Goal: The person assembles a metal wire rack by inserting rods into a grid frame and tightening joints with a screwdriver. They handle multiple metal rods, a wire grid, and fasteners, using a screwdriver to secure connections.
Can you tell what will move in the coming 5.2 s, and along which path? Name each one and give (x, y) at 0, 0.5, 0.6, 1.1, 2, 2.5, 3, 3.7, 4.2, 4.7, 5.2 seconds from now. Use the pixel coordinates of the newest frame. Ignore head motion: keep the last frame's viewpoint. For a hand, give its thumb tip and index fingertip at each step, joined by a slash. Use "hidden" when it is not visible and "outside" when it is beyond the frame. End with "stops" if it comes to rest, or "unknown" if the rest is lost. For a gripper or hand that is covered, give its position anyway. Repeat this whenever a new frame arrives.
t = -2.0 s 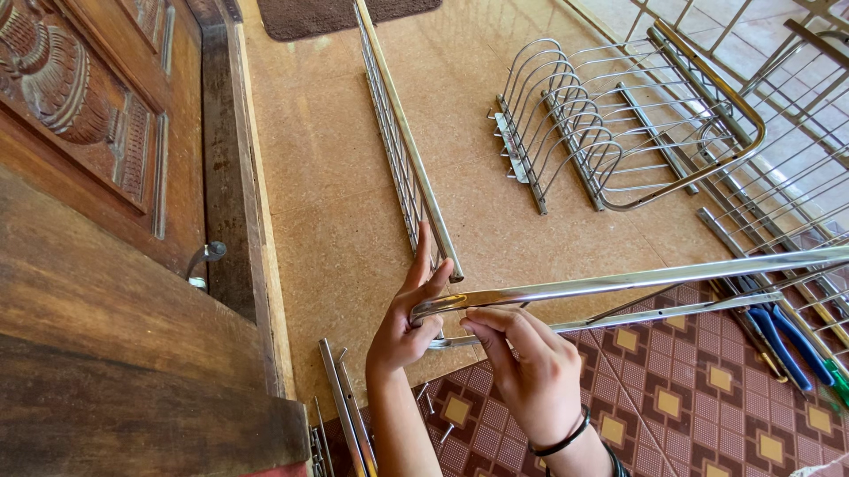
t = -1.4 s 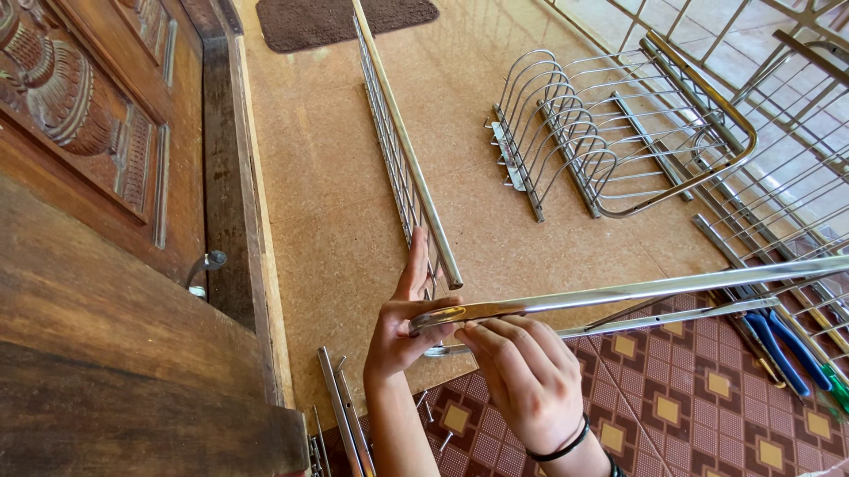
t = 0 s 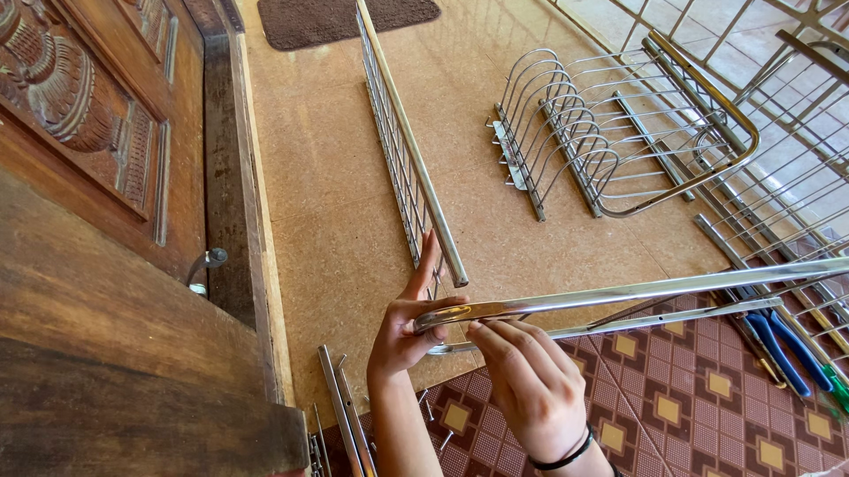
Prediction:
U-shaped chrome side frame: (624, 293) (625, 292) (626, 292) (626, 290) (631, 282) stops
small steel screw: (472, 322) (473, 323) (475, 322) (475, 322) (465, 290) (465, 289) (465, 291) (467, 294) (466, 295) (467, 291) hidden
left hand: (444, 335)/(462, 308) (443, 333)/(465, 306) (444, 332)/(465, 304) (444, 339)/(459, 308) (413, 331)/(446, 271) (433, 340)/(441, 276) (441, 347)/(445, 284) (447, 345)/(450, 280) (458, 330)/(450, 276) (456, 331)/(453, 262) (457, 332)/(460, 266)
right hand: (485, 342)/(481, 320) (481, 340)/(485, 322) (479, 337)/(484, 321) (473, 329)/(497, 302) (464, 320)/(477, 292) (466, 318)/(479, 293) (465, 320)/(478, 294) (464, 319)/(483, 286) (469, 320)/(475, 293) (467, 318)/(476, 291) (503, 326)/(514, 291)

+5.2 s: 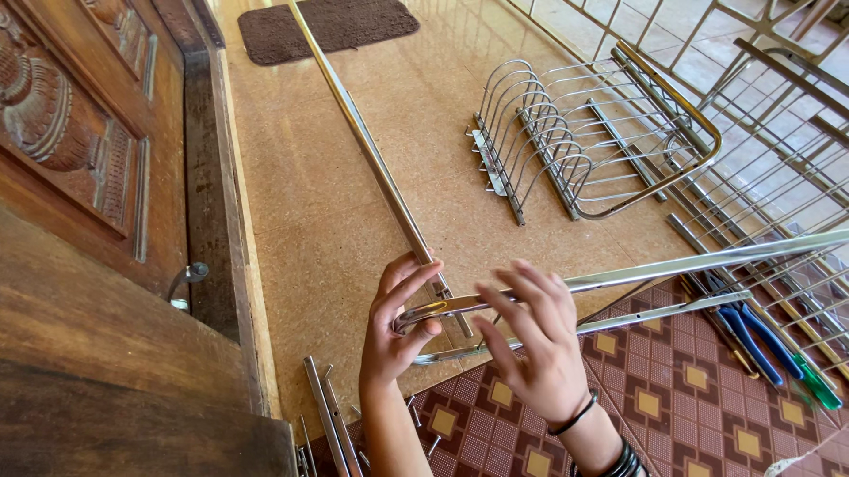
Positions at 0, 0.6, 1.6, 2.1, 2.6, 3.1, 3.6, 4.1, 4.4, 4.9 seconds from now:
U-shaped chrome side frame: (608, 278) (612, 275) (626, 258) (626, 258) (626, 258) (626, 258) (590, 241) (590, 230) stops
brown-handled screwdriver: (714, 318) (714, 318) (714, 318) (714, 318) (714, 318) (714, 318) (713, 312) (721, 317) (723, 326) (731, 335)
left hand: (438, 331)/(440, 267) (440, 329)/(437, 263) (379, 332)/(354, 250) (676, 366)/(675, 359) (657, 390)/(650, 377) (702, 361)/(692, 349) (690, 313)/(686, 305) (683, 310)/(680, 296) (686, 312)/(683, 296) (677, 308)/(674, 294)
right hand: (483, 324)/(491, 290) (524, 365)/(546, 329) (520, 368)/(539, 337) (596, 368)/(594, 348) (715, 359)/(728, 340) (728, 342)/(736, 335) (735, 346)/(737, 350) (742, 355)/(745, 358) (743, 366)/(742, 369) (750, 376)/(749, 377)

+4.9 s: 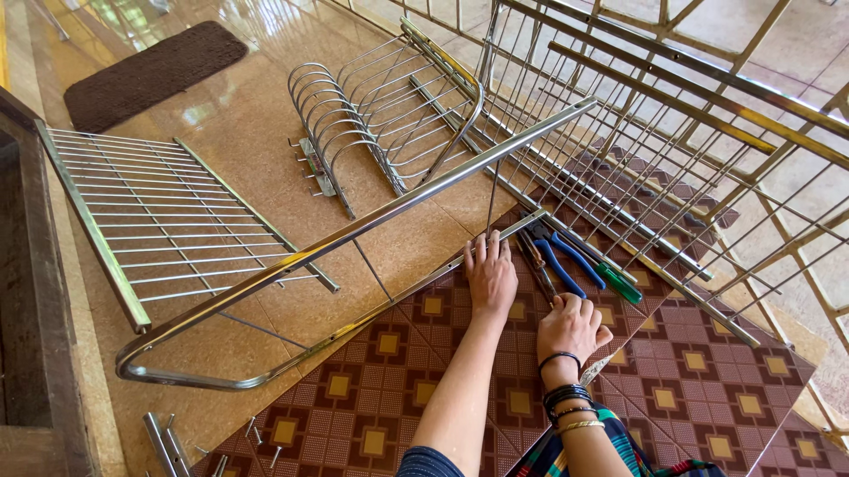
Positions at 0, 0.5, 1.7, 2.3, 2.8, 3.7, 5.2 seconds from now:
U-shaped chrome side frame: (389, 211) (400, 223) (400, 223) (400, 223) (400, 223) (400, 223) (404, 229)
flat wire grid shelf: (179, 223) (179, 223) (195, 222) (206, 217) (194, 214) (201, 213) (174, 216)
brown-handled screwdriver: (539, 268) (522, 262) (380, 333) (383, 399) (381, 398) (377, 402) (375, 406)
left hand: (506, 256)/(504, 245) (507, 265)/(510, 262) (78, 355)/(135, 288) (152, 280)/(209, 276) (141, 271)/(199, 278) (156, 262)/(179, 256) (171, 366)/(167, 267)
right hand: (558, 299)/(562, 300) (546, 296)/(551, 292) (353, 371)/(349, 369) (343, 371)/(351, 377) (343, 368)/(349, 370) (340, 372)/(345, 379) (336, 374)/(344, 381)

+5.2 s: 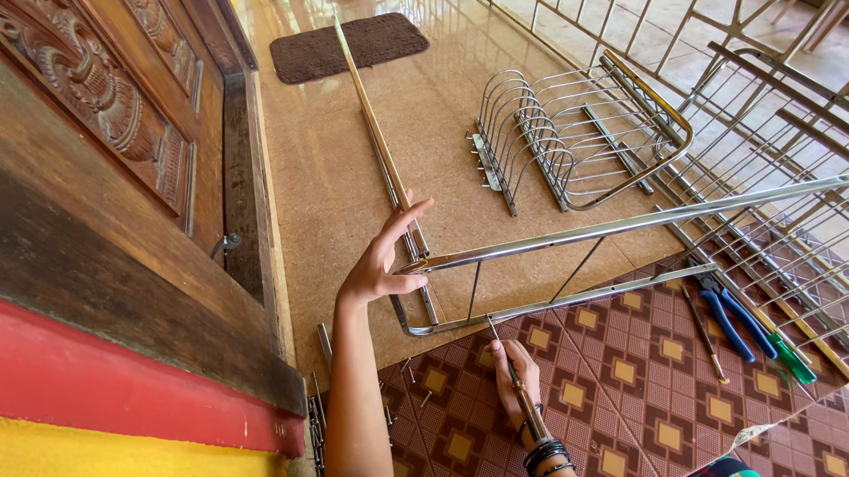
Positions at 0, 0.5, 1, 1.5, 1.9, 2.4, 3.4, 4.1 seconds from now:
U-shaped chrome side frame: (597, 231) (596, 231) (598, 228) (600, 231) (600, 232) (599, 226) (581, 210) (576, 212)
brown-handled screwdriver: (517, 382) (515, 385) (505, 388) (504, 392) (549, 388) (575, 344) (556, 355) (548, 347)
left hand: (418, 285)/(426, 203) (417, 283)/(430, 218) (413, 277)/(427, 236) (416, 278)/(425, 240) (415, 279)/(423, 244) (416, 280)/(425, 242) (418, 274)/(415, 223) (413, 272)/(414, 222)
right hand: (496, 341)/(493, 350) (495, 348)/(499, 343) (483, 358)/(490, 354) (480, 359)/(486, 355) (543, 349)/(520, 363) (552, 323)/(561, 303) (539, 318)/(530, 330) (514, 337)/(521, 333)

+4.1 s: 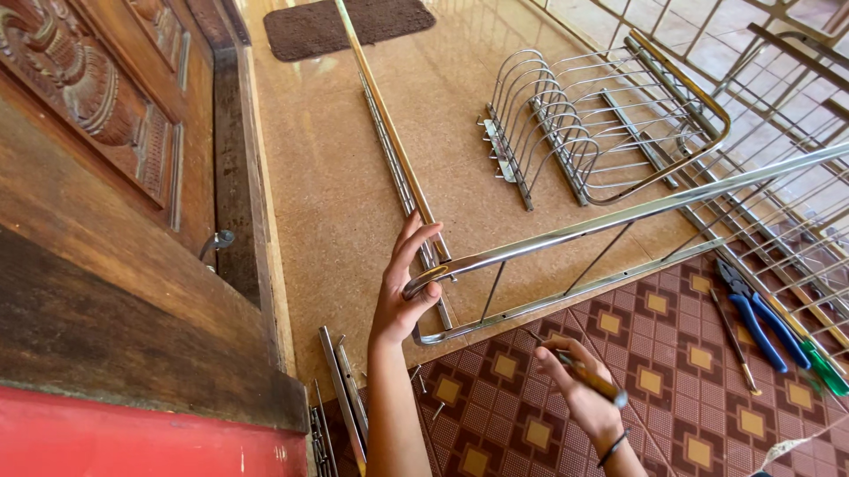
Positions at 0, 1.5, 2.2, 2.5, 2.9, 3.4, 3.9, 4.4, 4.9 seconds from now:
U-shaped chrome side frame: (617, 219) (673, 232) (665, 230) (668, 230) (661, 232) (656, 231) (657, 234) (655, 229) (648, 230)
flat wire grid shelf: (395, 156) (411, 172) (401, 151) (395, 144) (388, 140) (386, 134) (388, 133) (384, 123) (382, 124)
brown-handled screwdriver: (576, 367) (574, 398) (581, 329) (510, 247) (501, 252) (480, 253) (473, 254) stops
left hand: (436, 289)/(435, 227) (451, 297)/(454, 239) (445, 297)/(451, 241) (439, 298)/(449, 238) (445, 299)/(451, 244) (428, 253)/(449, 229) (421, 220)/(433, 246) (437, 310)/(442, 242) (436, 310)/(445, 241)
right hand: (539, 355)/(544, 349) (584, 461)/(584, 409) (509, 391)/(518, 369) (456, 304)/(468, 286) (457, 299)/(467, 295) (450, 299)/(466, 293) (449, 298)/(460, 292) (446, 301)/(457, 296) (450, 303)/(464, 306)

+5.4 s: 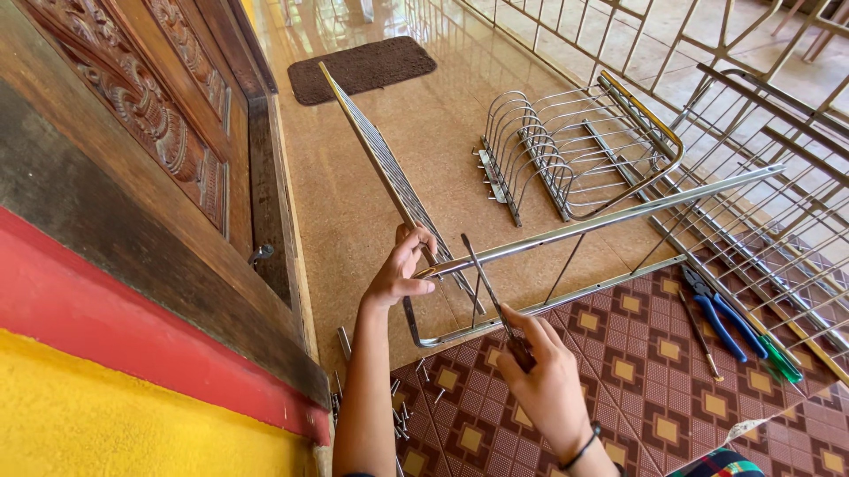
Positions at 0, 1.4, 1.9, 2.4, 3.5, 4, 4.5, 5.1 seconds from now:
brown-handled screwdriver: (500, 310) (489, 367) (484, 366) (487, 371) (488, 366) (488, 368) (489, 379) (481, 371)
right hand: (509, 352)/(510, 309) (502, 412)/(504, 369) (495, 410)/(494, 371) (492, 408)/(505, 389) (497, 403)/(504, 391) (492, 402)/(509, 394) (485, 406)/(508, 388) (486, 402)/(491, 397)

